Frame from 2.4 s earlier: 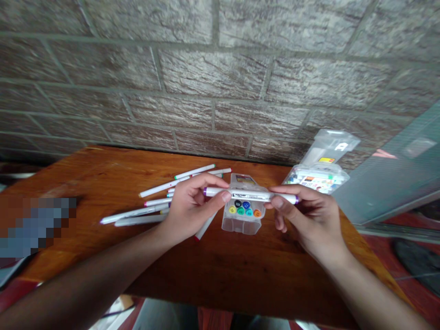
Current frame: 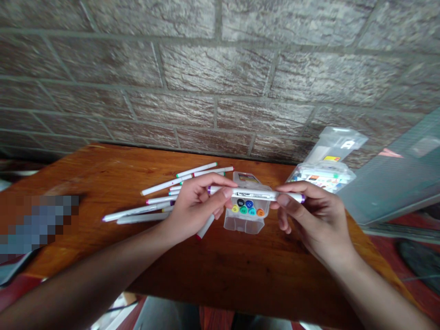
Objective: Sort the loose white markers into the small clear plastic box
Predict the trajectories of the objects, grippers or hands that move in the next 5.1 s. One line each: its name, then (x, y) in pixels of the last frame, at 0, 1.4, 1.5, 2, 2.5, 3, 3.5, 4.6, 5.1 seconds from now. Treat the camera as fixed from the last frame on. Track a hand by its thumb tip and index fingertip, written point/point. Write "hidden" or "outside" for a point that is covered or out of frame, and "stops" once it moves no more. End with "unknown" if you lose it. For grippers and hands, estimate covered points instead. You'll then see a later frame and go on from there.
white marker with purple ends: (256, 193) (256, 188) (256, 188) (256, 186) (256, 185) (255, 184) (256, 185) (259, 182) (258, 187)
left hand: (236, 189)/(237, 188) (227, 181)/(236, 177) (225, 179)/(235, 176) (221, 176)/(233, 174) (217, 175)/(231, 173) (215, 174)/(231, 172) (214, 176)/(231, 172) (216, 174)/(231, 170) (229, 187)/(234, 177)
right hand: (278, 195)/(276, 190) (286, 188)/(277, 183) (288, 187)/(279, 183) (293, 183)/(281, 182) (297, 182)/(281, 177) (299, 182)/(282, 177) (300, 183)/(281, 177) (309, 177)/(287, 176) (290, 190)/(285, 183)

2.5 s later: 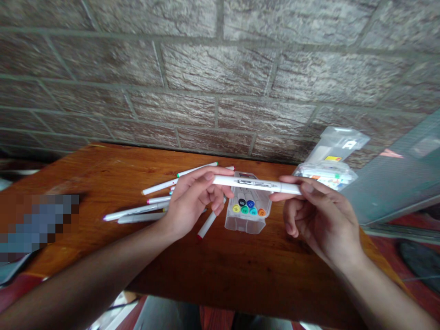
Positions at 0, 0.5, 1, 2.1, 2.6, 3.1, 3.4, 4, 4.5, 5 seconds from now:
left hand: (218, 175)/(233, 173) (216, 174)/(232, 172) (215, 176)/(233, 172) (217, 174)/(232, 170) (230, 187)/(235, 177) (238, 194)/(233, 187) (238, 194)/(233, 188) (239, 192)/(236, 186) stops
right hand: (298, 182)/(283, 177) (300, 183)/(284, 177) (302, 183)/(283, 177) (311, 178)/(289, 176) (292, 190)/(287, 183) (275, 200)/(284, 193) (275, 201)/(284, 195) (280, 197)/(284, 192) (285, 194)/(285, 191) (275, 201)/(284, 192)

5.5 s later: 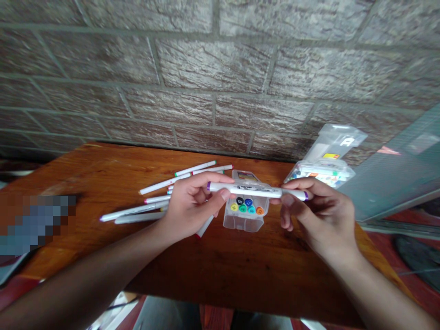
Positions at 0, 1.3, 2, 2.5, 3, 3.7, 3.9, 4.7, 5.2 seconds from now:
white marker with purple ends: (257, 191) (256, 193) (257, 190) (258, 184) (257, 182) (256, 180) (256, 181) (259, 184) (258, 193)
left hand: (235, 191)/(234, 184) (237, 194)/(234, 187) (235, 189)/(234, 182) (224, 180)/(229, 174) (217, 175)/(228, 170) (215, 174)/(228, 167) (213, 174)/(227, 167) (227, 183)/(232, 176) (236, 195)/(232, 188)
right hand: (279, 193)/(282, 190) (272, 200)/(280, 194) (282, 192)/(281, 189) (290, 184)/(282, 179) (298, 180)/(285, 178) (302, 177)/(286, 175) (303, 177)/(287, 175) (290, 185)/(286, 180) (274, 196)/(284, 190)

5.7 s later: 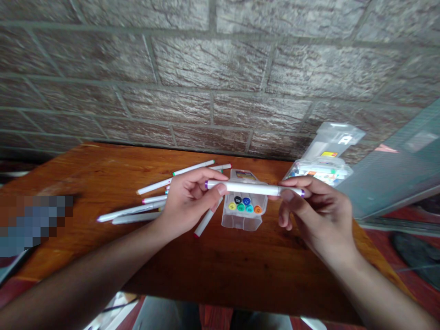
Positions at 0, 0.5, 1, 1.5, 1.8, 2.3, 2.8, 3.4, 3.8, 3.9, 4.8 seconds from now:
white marker with purple ends: (255, 189) (254, 191) (254, 190) (253, 191) (254, 190) (254, 191) (255, 192) (253, 190) (253, 186) (253, 186) (254, 180)
left hand: (229, 186)/(228, 183) (234, 191)/(228, 186) (230, 192)/(228, 186) (237, 192)/(227, 187) (235, 189)/(229, 185) (234, 190)/(228, 186) (234, 193)/(229, 189) (226, 185)/(228, 182) (220, 181)/(227, 177) (218, 179)/(227, 177) (215, 172)/(220, 169)
right hand: (281, 188)/(280, 185) (272, 194)/(275, 188) (277, 192)/(276, 187) (269, 197)/(276, 189) (272, 194)/(276, 189) (274, 194)/(275, 189) (270, 197)/(275, 190) (280, 189)/(276, 186) (283, 188)/(276, 183) (285, 188)/(276, 182) (295, 180)/(285, 177)

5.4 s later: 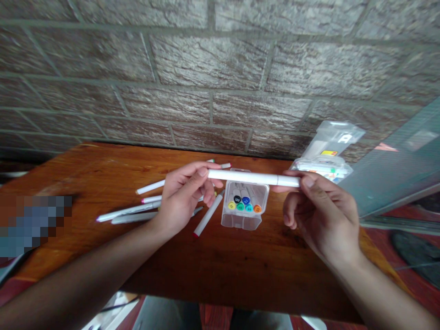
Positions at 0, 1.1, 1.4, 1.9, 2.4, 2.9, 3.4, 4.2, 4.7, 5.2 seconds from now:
white marker with purple ends: (254, 178) (256, 179) (257, 183) (257, 189) (254, 189) (254, 191) (254, 190) (255, 189) stops
left hand: (212, 171)/(221, 167) (216, 177)/(223, 170) (223, 180)/(224, 176) (230, 189)/(224, 184) (229, 188)/(226, 184) (231, 192)/(224, 185) (230, 189)/(225, 187) (229, 185)/(226, 184) (225, 180)/(225, 181) (218, 179)/(225, 177)
right hand: (300, 175)/(287, 176) (294, 181)/(288, 174) (288, 183)/(287, 183) (272, 198)/(287, 190) (278, 192)/(277, 184) (271, 197)/(276, 188) (277, 193)/(277, 185) (280, 189)/(278, 185) (284, 186)/(277, 183) (291, 184)/(279, 180)

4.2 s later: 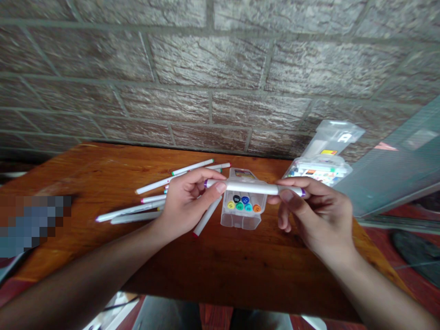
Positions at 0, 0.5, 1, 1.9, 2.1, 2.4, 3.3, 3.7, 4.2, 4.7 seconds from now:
left hand: (229, 184)/(225, 184) (224, 180)/(224, 180) (217, 178)/(225, 177) (211, 174)/(223, 171) (211, 174)/(223, 172) (209, 173)/(222, 170) (220, 176)/(226, 174) (233, 190)/(229, 184) (228, 184)/(230, 182) (234, 190)/(227, 184)
right hand: (279, 188)/(277, 184) (283, 186)/(277, 182) (290, 183)/(278, 179) (298, 179)/(282, 175) (299, 180)/(282, 176) (301, 179)/(282, 175) (300, 178)/(283, 179) (274, 191)/(282, 184) (279, 187)/(281, 187) (269, 197)/(279, 187)

